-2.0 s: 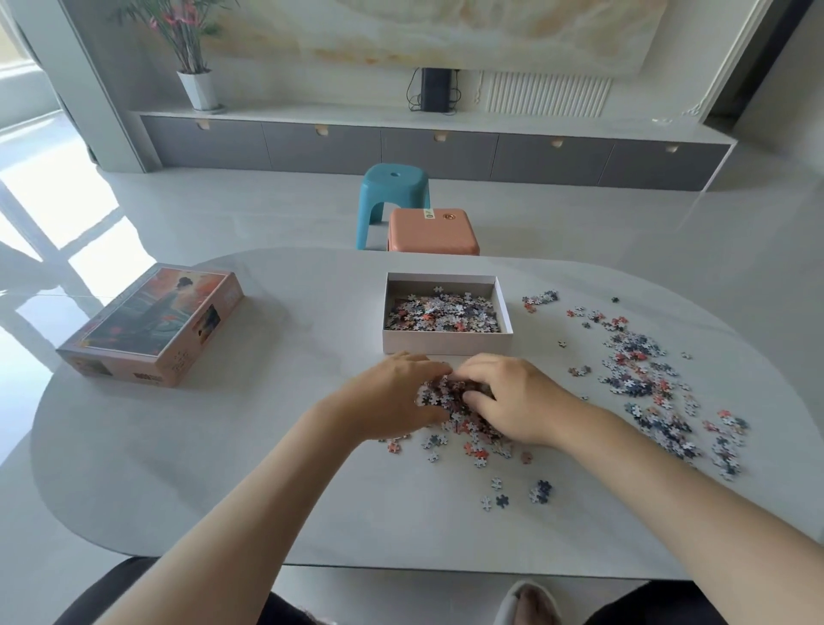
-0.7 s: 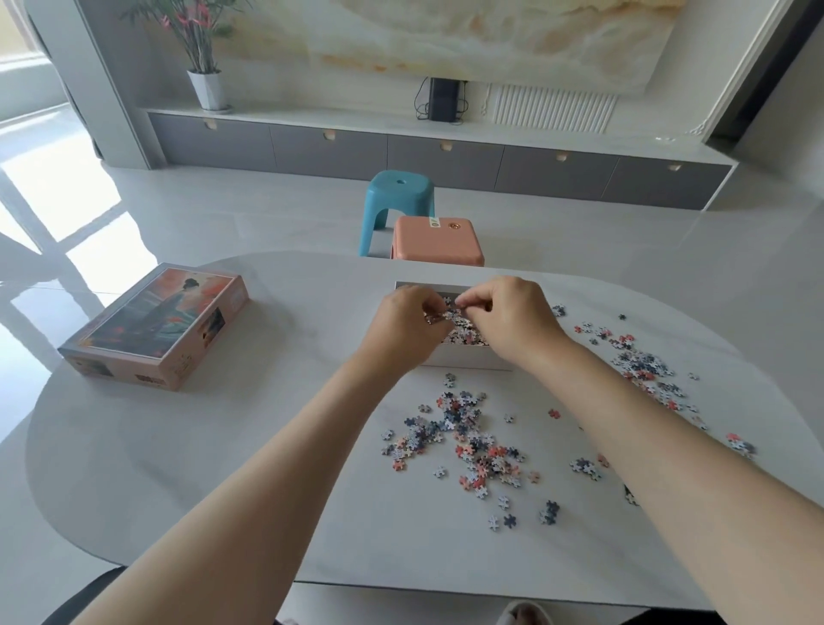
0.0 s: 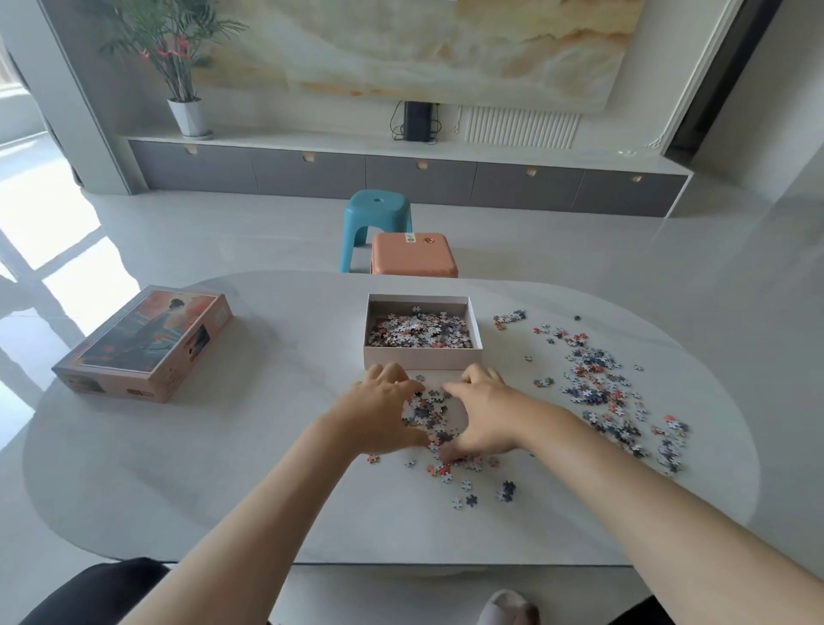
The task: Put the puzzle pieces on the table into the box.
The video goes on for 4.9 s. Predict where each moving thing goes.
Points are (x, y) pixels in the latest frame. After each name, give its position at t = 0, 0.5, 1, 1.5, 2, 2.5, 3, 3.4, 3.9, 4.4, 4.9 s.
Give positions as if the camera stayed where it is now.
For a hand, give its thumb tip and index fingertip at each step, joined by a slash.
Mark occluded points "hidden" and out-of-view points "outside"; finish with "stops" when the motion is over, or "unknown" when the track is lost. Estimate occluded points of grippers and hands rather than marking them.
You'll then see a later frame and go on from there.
pile of jigsaw puzzle pieces: (431, 415) (433, 420) (435, 414) (429, 388) (423, 319) (431, 416) (424, 422) (426, 410) (426, 402) (429, 321) (424, 415)
left hand: (432, 434)/(424, 385) (409, 446)/(399, 393) (435, 437)/(425, 407) (419, 393)/(424, 387) (414, 317)/(422, 306) (428, 419)/(429, 394) (412, 456)/(401, 403) (422, 428)/(405, 380) (416, 410)/(419, 397) (424, 320)/(426, 315) (396, 349)/(405, 354)
right hand: (435, 454)/(440, 379) (452, 459)/(454, 392) (436, 441)/(432, 397) (440, 392)/(424, 385) (437, 314)/(424, 322) (450, 405)/(430, 391) (494, 496)/(466, 414) (445, 426)/(434, 376) (436, 417)/(417, 401) (434, 323)/(426, 314) (424, 361)/(403, 364)

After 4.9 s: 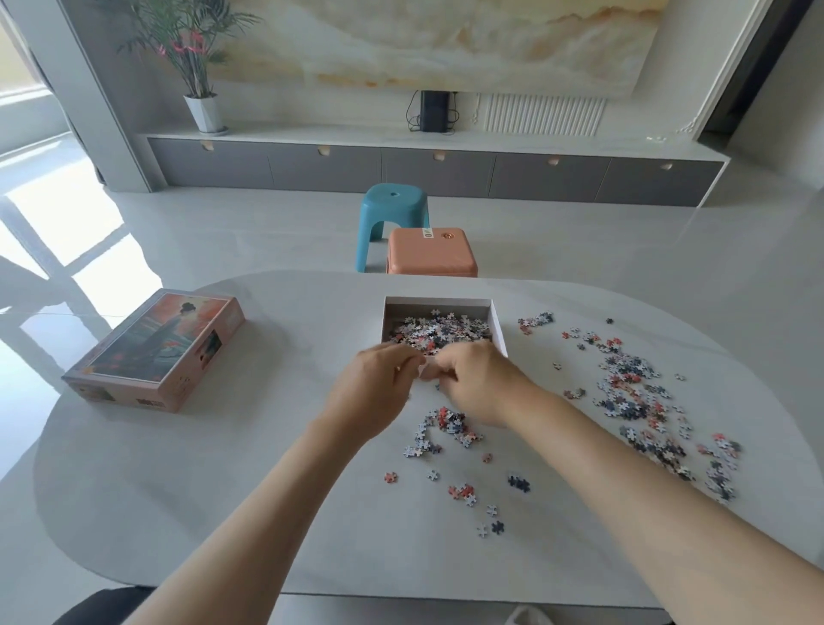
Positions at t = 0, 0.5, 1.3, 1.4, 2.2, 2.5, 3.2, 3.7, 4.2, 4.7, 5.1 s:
pile of jigsaw puzzle pieces: (444, 429) (444, 429) (467, 446) (456, 439) (446, 432) (436, 427) (446, 321) (442, 427) stops
pile of jigsaw puzzle pieces: (641, 402) (641, 402) (641, 402) (641, 402) (641, 402) (641, 402) (641, 402) (641, 402) (641, 402) (690, 416) (682, 428)
left hand: (414, 360)/(424, 366) (425, 443)/(426, 398) (491, 513)/(469, 425) (471, 481)/(452, 413) (438, 474)/(434, 404) (438, 448)/(439, 420) (446, 329)/(447, 317) (513, 311)/(522, 301) (568, 331)/(556, 301) (596, 360)/(593, 346) (641, 399)/(618, 352)
right hand: (444, 372)/(421, 375) (473, 410)/(441, 392) (494, 530)/(486, 472) (482, 506)/(484, 469) (450, 469)/(463, 420) (441, 440)/(440, 429) (450, 317)/(447, 319) (533, 328)/(517, 326) (583, 340)/(590, 309) (621, 352)/(600, 341) (632, 378)/(633, 348)

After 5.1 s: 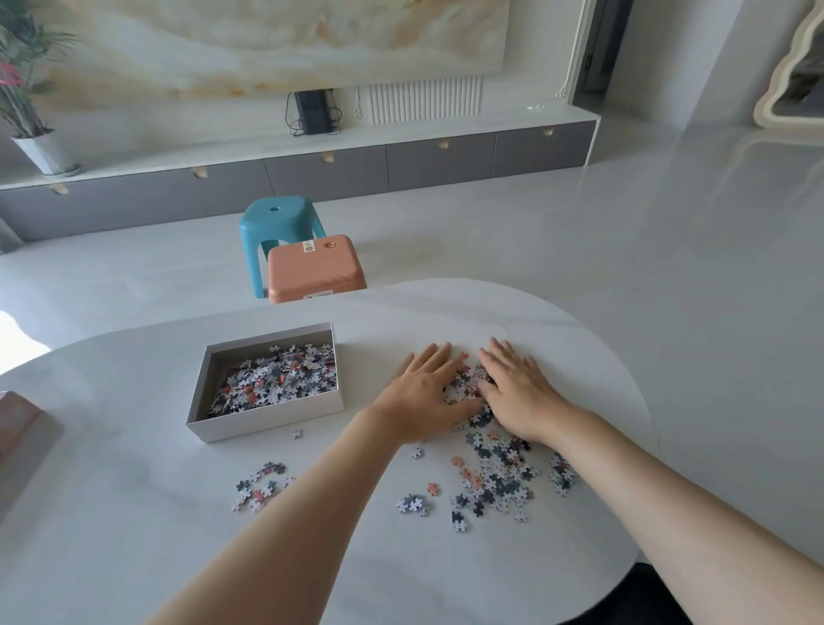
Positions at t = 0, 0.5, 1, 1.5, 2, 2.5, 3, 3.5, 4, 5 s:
pile of jigsaw puzzle pieces: (489, 438) (485, 465) (395, 490) (417, 476) (403, 485) (344, 494) (300, 500) (299, 503) (298, 498) (298, 473)
left hand: (482, 399)/(464, 350) (501, 511)/(468, 392) (397, 458)/(394, 406) (475, 485)/(435, 391) (423, 505)/(408, 424) (366, 520)/(354, 451) (307, 501)/(299, 439) (230, 461)/(194, 401) (276, 503)/(269, 452) (273, 463)/(284, 457)
right hand: (477, 376)/(480, 341) (493, 417)/(513, 375) (400, 424)/(391, 402) (447, 370)/(441, 344) (443, 471)/(453, 413) (378, 456)/(388, 418) (303, 469)/(310, 419) (316, 426)/(298, 383) (291, 540)/(312, 448) (264, 496)/(280, 455)

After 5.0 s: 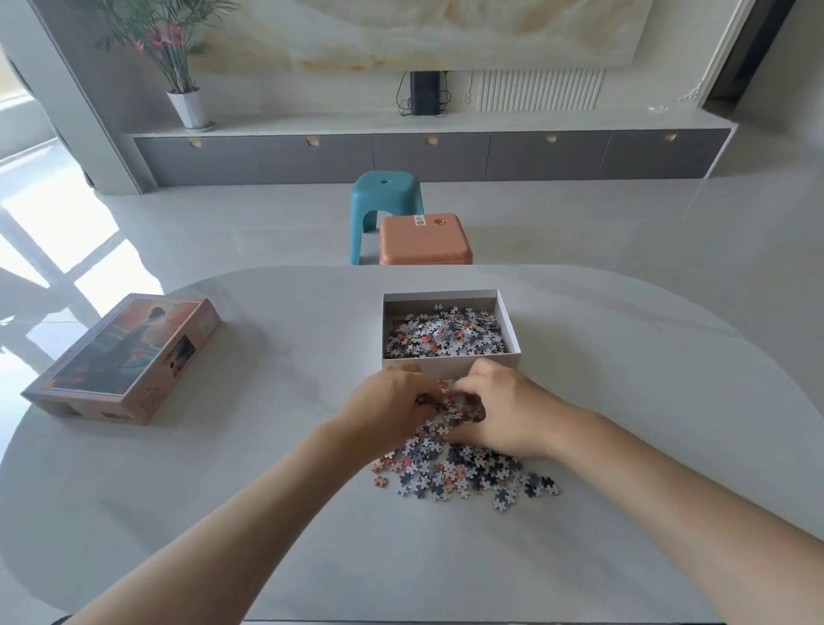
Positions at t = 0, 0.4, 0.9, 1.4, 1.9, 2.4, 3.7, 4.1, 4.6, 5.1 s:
pile of jigsaw puzzle pieces: (451, 419) (445, 354) (450, 451) (450, 451) (450, 451) (450, 451) (444, 344) (437, 329) (433, 433) (428, 426)
left hand: (438, 404)/(447, 401) (444, 359)/(452, 353) (427, 361)/(430, 329) (435, 381)/(440, 355) (427, 370)/(430, 333) (425, 371)/(429, 335) (429, 344)/(437, 341) (419, 339)/(430, 326) (424, 452)/(430, 410) (413, 433)/(425, 419)
right hand: (436, 430)/(440, 398) (460, 355)/(455, 352) (466, 363)/(458, 348) (436, 367)/(435, 323) (443, 364)/(444, 319) (458, 360)/(439, 341) (459, 348)/(450, 336) (458, 329)/(444, 315) (430, 461)/(421, 406) (430, 438)/(423, 406)

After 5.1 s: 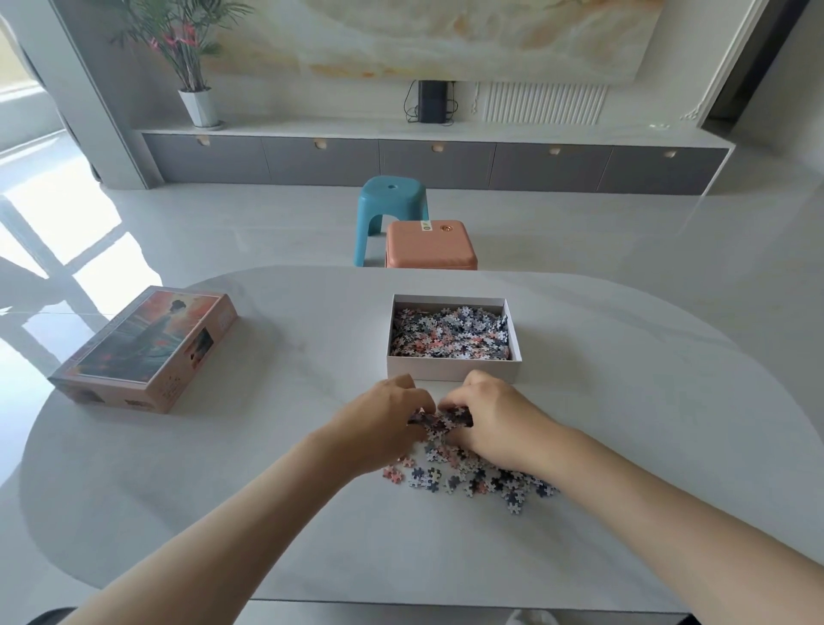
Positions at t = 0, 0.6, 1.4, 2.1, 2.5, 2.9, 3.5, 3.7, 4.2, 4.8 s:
pile of jigsaw puzzle pieces: (439, 423) (451, 345) (461, 433) (490, 445) (497, 449) (479, 439) (465, 433) (464, 423) (459, 346) (427, 450)
left hand: (425, 429)/(437, 416) (442, 355)/(442, 346) (462, 438)/(466, 402) (503, 468)/(497, 412) (534, 492)/(516, 410) (495, 453)/(493, 406) (469, 454)/(467, 396) (463, 431)/(464, 409) (452, 355)/(458, 344) (443, 367)/(450, 355)
right hand: (441, 435)/(434, 403) (467, 355)/(452, 329) (486, 404)/(457, 406) (509, 452)/(497, 426) (564, 495)/(550, 457) (504, 438)/(503, 406) (487, 449)/(480, 404) (470, 443)/(464, 417) (462, 363)/(462, 356) (465, 357)/(450, 352)

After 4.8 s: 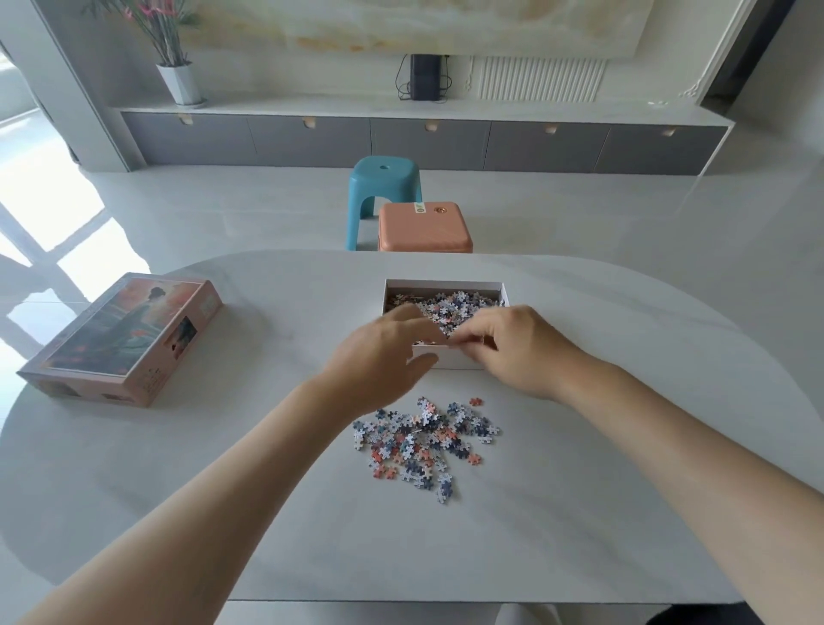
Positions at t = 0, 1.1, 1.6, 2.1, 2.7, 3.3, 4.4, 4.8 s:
pile of jigsaw puzzle pieces: (422, 442) (438, 416) (448, 313) (418, 452) (425, 447) (429, 441) (440, 343) (437, 323)
left hand: (439, 355)/(445, 343) (429, 421)/(435, 409) (442, 316)/(451, 309) (428, 339)/(438, 331) (413, 469)/(405, 400) (392, 472)/(399, 411) (437, 354)/(440, 349) (424, 333)/(437, 307)
right hand: (461, 344)/(446, 340) (446, 421)/(443, 412) (453, 329)/(453, 323) (466, 319)/(456, 317) (433, 495)/(426, 409) (469, 458)/(453, 406) (444, 352)/(438, 344) (460, 317)/(452, 313)

